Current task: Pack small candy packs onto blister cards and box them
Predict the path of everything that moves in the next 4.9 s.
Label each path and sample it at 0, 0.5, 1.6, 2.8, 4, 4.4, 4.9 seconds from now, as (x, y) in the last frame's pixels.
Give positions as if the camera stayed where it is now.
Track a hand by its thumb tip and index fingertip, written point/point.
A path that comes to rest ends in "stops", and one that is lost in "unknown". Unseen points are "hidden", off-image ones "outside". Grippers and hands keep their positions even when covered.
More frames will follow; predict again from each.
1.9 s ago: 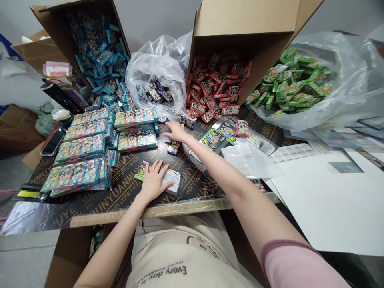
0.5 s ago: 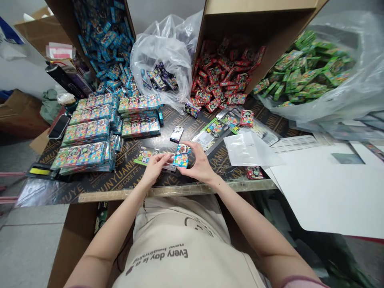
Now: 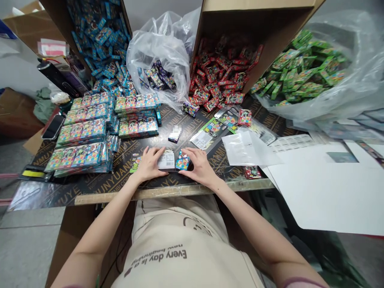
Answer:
printed clear packaging sleeve: (154, 162) (153, 165) (154, 172) (152, 172) (144, 169) (148, 168) (152, 163)
blue candy pack: (183, 161) (181, 163) (183, 168) (176, 171) hidden hidden hidden
purple candy pack: (175, 134) (175, 134) (175, 134) (175, 134) (166, 158) (177, 156) hidden
left hand: (167, 173)/(166, 147) (168, 177)/(166, 148) (166, 182)/(166, 150) (163, 181)/(161, 153) (169, 157)/(161, 158) (158, 177)/(156, 151) (161, 170)/(155, 144)
right hand: (179, 171)/(180, 151) (180, 174)/(177, 155) (185, 178)/(175, 158) (175, 182)/(171, 164) (168, 173)/(166, 140) (179, 164)/(173, 144) (170, 172)/(169, 145)

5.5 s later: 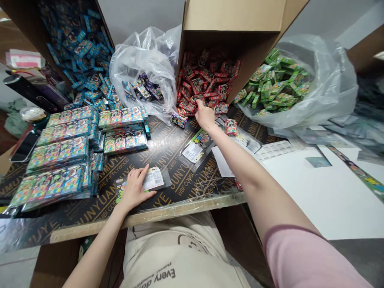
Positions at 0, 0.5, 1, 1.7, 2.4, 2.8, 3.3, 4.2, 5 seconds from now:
printed clear packaging sleeve: (142, 184) (137, 189) (137, 190) (142, 183) (146, 183) (147, 183) (146, 184) (141, 190) (141, 190)
red candy pack: (199, 102) (164, 177) (168, 180) (165, 177) hidden hidden hidden hidden hidden
green candy pack: hidden hidden hidden hidden hidden hidden hidden (162, 173) (170, 197)
green candy pack: hidden hidden hidden hidden hidden hidden hidden (176, 166) (187, 169)
left hand: (154, 190)/(149, 165) (166, 182)/(163, 165) (162, 194)/(151, 166) (154, 189)/(144, 162) (160, 188)/(157, 165) (159, 188)/(158, 164) (160, 188)/(156, 165) (166, 184)/(158, 165) (173, 209)/(169, 201)
right hand: (199, 113)/(197, 103) (167, 173)/(164, 164) (171, 191)/(164, 171) (165, 189)/(164, 162) (245, 106)/(275, 82) (243, 103)/(268, 83) (250, 102)/(257, 92) (176, 180)/(171, 160) (169, 208)/(169, 181)

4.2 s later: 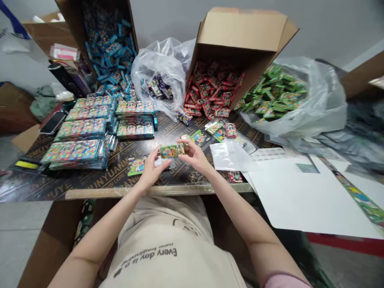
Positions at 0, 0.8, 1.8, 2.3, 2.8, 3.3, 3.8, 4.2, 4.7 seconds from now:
printed clear packaging sleeve: (148, 164) (148, 164) (155, 169) (171, 164) (168, 166) (169, 169) (171, 171) (164, 163) (161, 158)
green candy pack: (167, 151) (171, 170) (175, 169) hidden hidden hidden hidden hidden hidden
green candy pack: (178, 149) (187, 150) stops
white sticker sheet: (231, 156) (231, 156) (231, 156) (231, 156) (231, 156) (231, 156) (231, 156) (228, 157) (186, 180)
left hand: (169, 160)/(164, 147) (172, 178)/(169, 175) (157, 180)/(163, 153) (160, 151)/(166, 149) (160, 148)/(161, 146) (166, 151)/(164, 151) (167, 156)/(174, 155) (155, 146)/(160, 140) (184, 165)/(180, 168)
right hand: (177, 156)/(175, 142) (169, 180)/(172, 156) (175, 181)/(171, 155) (183, 139)/(184, 137) (179, 149)/(181, 138) (175, 150)/(174, 149) (184, 160)/(182, 144) (232, 155)/(235, 146) (185, 170)/(184, 168)

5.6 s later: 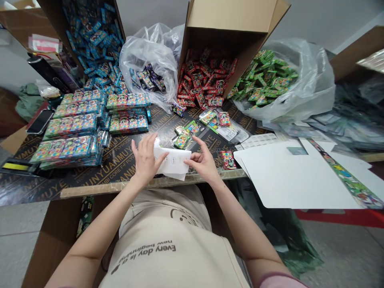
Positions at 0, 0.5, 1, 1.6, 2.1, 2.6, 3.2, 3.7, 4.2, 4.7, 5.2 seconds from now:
white sticker sheet: (173, 162) (168, 181) (166, 184) (172, 182) (176, 180) (194, 167) (216, 142) stops
left hand: (168, 150)/(160, 138) (174, 161)/(171, 166) (176, 160)/(168, 168) (176, 159)/(169, 166) (180, 159)/(174, 166) (207, 148)/(211, 148) (226, 145)/(230, 147) (228, 146)/(230, 147) (238, 147)/(240, 150) (243, 147)/(243, 148) unknown
right hand: (183, 160)/(191, 137) (178, 168)/(184, 141) (177, 167)/(172, 152) (179, 166)/(175, 150) (190, 158)/(190, 139) (241, 149)/(242, 132) (241, 149)/(245, 131) (243, 149)/(240, 132) (247, 148)/(250, 138) (249, 147)/(253, 137) (246, 146)/(252, 135)

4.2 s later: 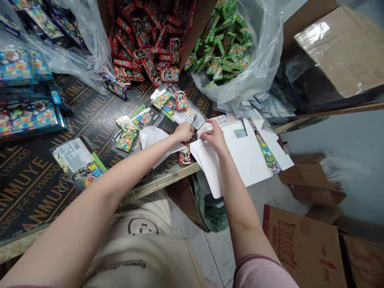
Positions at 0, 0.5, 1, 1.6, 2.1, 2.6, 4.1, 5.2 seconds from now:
printed clear packaging sleeve: (80, 164) (80, 164) (80, 164) (80, 164) (80, 164) (90, 171) (46, 213) outside
right hand: (201, 135)/(204, 122) (203, 135)/(206, 122) (200, 133)/(206, 119) (202, 131)/(207, 119) (207, 127)/(236, 115) (170, 126)/(214, 83) (65, 153)/(74, 90) (1, 182)/(36, 172)

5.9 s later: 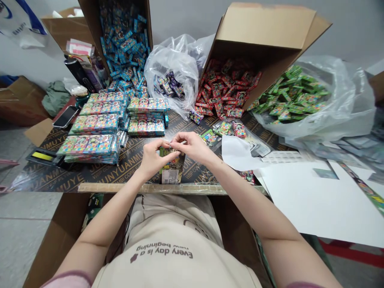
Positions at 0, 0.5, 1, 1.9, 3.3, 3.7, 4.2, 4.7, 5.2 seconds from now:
printed clear packaging sleeve: (172, 165) (169, 152) (154, 124) (147, 121) stops
white sticker sheet: (240, 152) (240, 152) (256, 164) (179, 172) (175, 163) (171, 161) stops
printed clear packaging sleeve: (207, 140) (207, 140) (207, 140) (207, 145) (214, 148) (181, 165) (181, 179) (176, 182) (182, 176)
left hand: (175, 151)/(170, 150) (171, 150)/(168, 144) (161, 127)/(162, 121) (178, 163)/(174, 163) (187, 142)/(189, 143) (184, 166)/(197, 168) (187, 180)/(195, 172) (181, 171)/(185, 164) (179, 164)/(175, 173)
right hand: (170, 144)/(175, 148) (199, 146)/(207, 130) (265, 158)/(264, 148) (212, 154)/(214, 146) (230, 139)/(224, 142) (195, 155)/(196, 143) (187, 173)/(196, 169) (195, 162)/(196, 141) (182, 163)/(182, 162)

